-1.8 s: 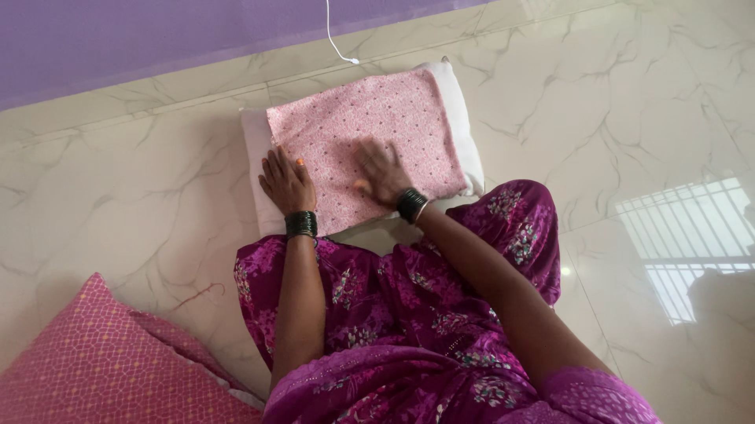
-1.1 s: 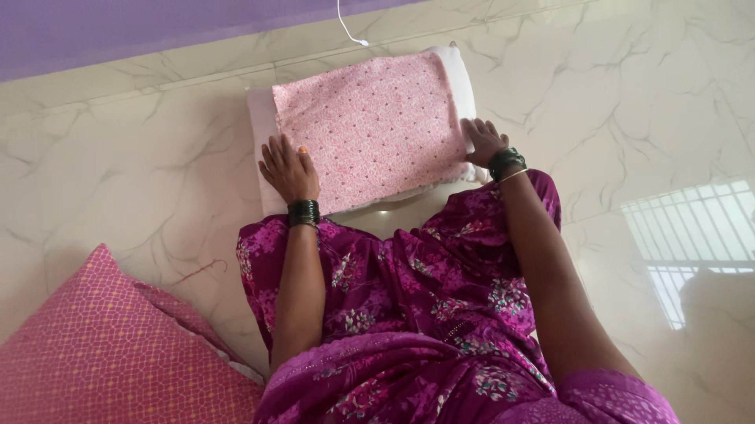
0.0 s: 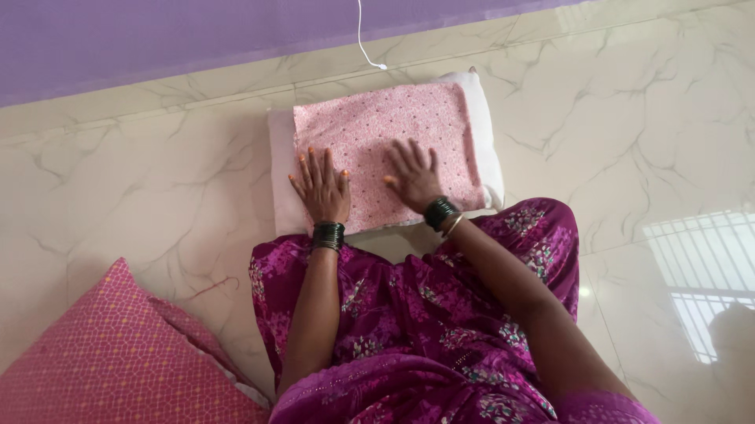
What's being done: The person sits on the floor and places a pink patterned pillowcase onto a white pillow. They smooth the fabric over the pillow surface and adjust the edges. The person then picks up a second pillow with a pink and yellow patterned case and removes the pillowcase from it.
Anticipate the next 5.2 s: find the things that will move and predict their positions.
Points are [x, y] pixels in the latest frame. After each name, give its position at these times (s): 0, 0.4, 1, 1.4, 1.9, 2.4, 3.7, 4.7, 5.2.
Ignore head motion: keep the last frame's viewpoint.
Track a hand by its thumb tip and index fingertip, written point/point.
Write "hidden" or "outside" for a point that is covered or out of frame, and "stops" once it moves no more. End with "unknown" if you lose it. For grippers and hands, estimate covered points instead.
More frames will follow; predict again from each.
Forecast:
pink floral pillowcase: [388, 155] [388, 155] [388, 155] [388, 155] [388, 155] [398, 149] [389, 133] [384, 143] [384, 138]
left hand: [345, 172]/[326, 149] [346, 171]/[328, 148] [342, 172]/[314, 152] [342, 172]/[312, 150] [323, 174]/[300, 157] [325, 189]/[310, 188] [312, 177]/[302, 181] [318, 189]/[305, 201] [304, 186]/[300, 193]
right hand: [384, 180]/[388, 149] [412, 126]/[422, 100] [334, 145]/[331, 116] [465, 114]/[482, 96] [446, 131]/[462, 109] [471, 158]/[476, 152] [472, 145]/[478, 148] [429, 132]/[445, 108] [427, 199]/[431, 182]

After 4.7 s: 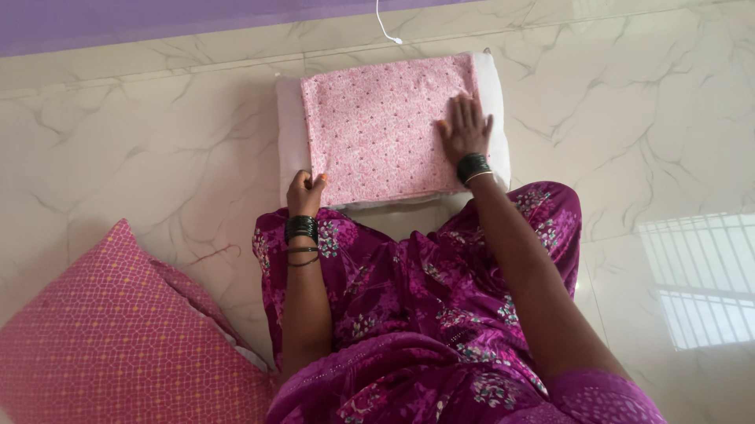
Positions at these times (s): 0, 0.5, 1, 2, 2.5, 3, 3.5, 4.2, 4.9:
left hand: [324, 175]/[310, 186] [310, 170]/[305, 178] [304, 171]/[301, 177] [315, 178]/[291, 164] [333, 164]/[312, 143] [325, 160]/[313, 145] [304, 153]/[293, 141] [298, 153]/[289, 145] [307, 147]/[296, 138]
right hand: [439, 121]/[456, 97] [433, 189]/[438, 172] [440, 177]/[443, 172] [475, 157]/[487, 138] [402, 160]/[415, 133] [451, 98]/[472, 79] [306, 135]/[315, 105] [451, 90]/[471, 68] [314, 130]/[307, 105]

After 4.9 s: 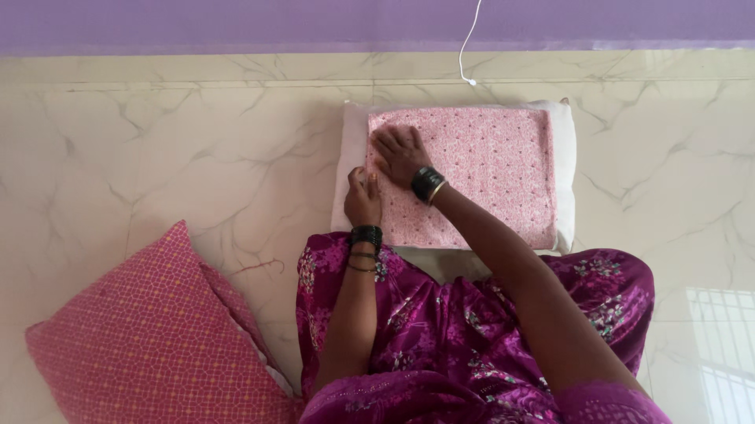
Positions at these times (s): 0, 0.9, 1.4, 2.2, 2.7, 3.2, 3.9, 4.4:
right hand: [378, 160]/[374, 136] [426, 153]/[433, 125] [496, 145]/[516, 124] [403, 142]/[419, 119] [392, 145]/[400, 118] [466, 154]/[487, 129] [502, 154]/[529, 138] [375, 203]/[388, 173]

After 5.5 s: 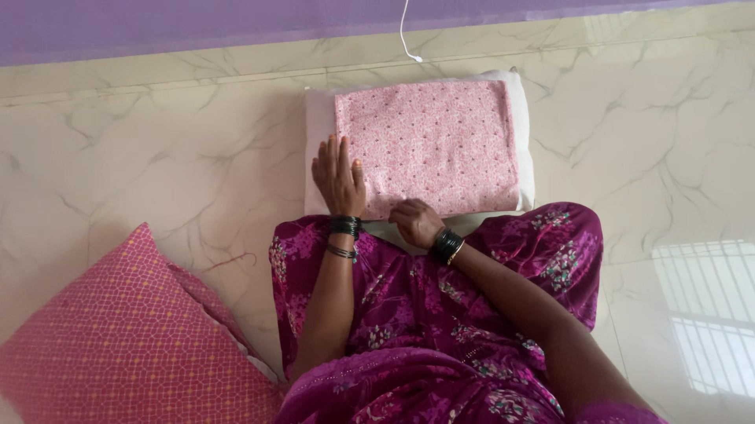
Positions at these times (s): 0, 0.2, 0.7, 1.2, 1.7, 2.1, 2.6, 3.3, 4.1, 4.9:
left hand: [356, 160]/[342, 138] [366, 161]/[354, 138] [366, 167]/[353, 145] [368, 168]/[355, 144] [365, 168]/[349, 145] [368, 165]/[350, 142] [377, 161]/[362, 142] [391, 145]/[377, 121] [394, 145]/[381, 121] [389, 139]/[373, 116]
right hand: [396, 222]/[390, 220] [377, 179]/[377, 158] [413, 110]/[424, 85] [455, 128]/[472, 102] [448, 137]/[464, 112] [419, 152]/[425, 122] [403, 158]/[407, 133] [424, 125]/[436, 99] [455, 122]/[477, 101] [447, 137]/[471, 117]

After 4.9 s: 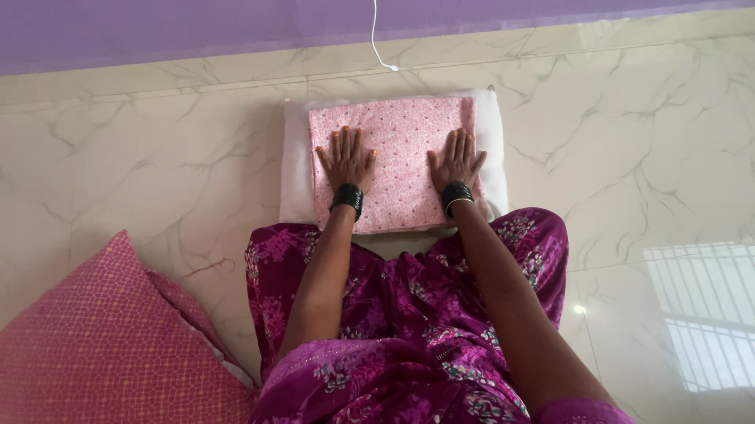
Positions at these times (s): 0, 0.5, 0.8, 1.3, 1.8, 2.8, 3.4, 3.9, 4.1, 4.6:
left hand: [373, 152]/[357, 128] [400, 169]/[384, 143] [386, 169]/[371, 143] [356, 177]/[339, 151] [343, 174]/[332, 150] [328, 171]/[332, 149] [345, 172]/[331, 149] [345, 169]/[330, 147] stops
right hand: [431, 150]/[456, 131] [438, 149]/[462, 127] [384, 178]/[395, 147] [435, 161]/[457, 137] [360, 240]/[359, 224] [357, 258]/[334, 230] [432, 148]/[451, 124] [355, 166]/[359, 135] [420, 129]/[434, 105] [394, 183]/[402, 152]

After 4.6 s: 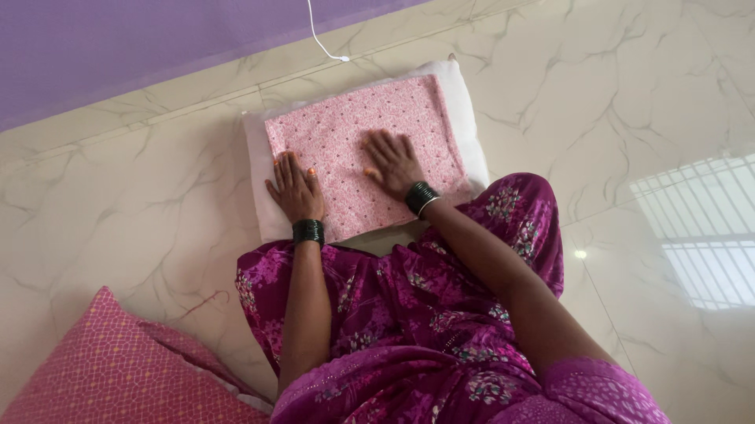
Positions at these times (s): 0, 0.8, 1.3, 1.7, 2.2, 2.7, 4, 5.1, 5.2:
pink floral pillowcase: [366, 158] [366, 158] [366, 158] [366, 158] [366, 158] [366, 158] [365, 147] [391, 137] [420, 133]
white pillow: [365, 157] [365, 157] [365, 157] [365, 157] [365, 157] [365, 157] [364, 143] [385, 140] [410, 138]
left hand: [311, 171]/[290, 153] [310, 171]/[291, 154] [309, 170]/[290, 154] [308, 173]/[292, 153] [308, 174]/[291, 155] [308, 172]/[288, 157] [313, 173]/[298, 155] [279, 178]/[273, 166] [279, 180]/[276, 169]
right hand: [366, 173]/[367, 141] [339, 239]/[322, 210] [369, 138]/[392, 108] [311, 149]/[308, 123] [410, 120]/[425, 94] [388, 152]/[405, 126] [420, 143]/[444, 129] [473, 126]/[483, 131] [505, 120]/[512, 128]

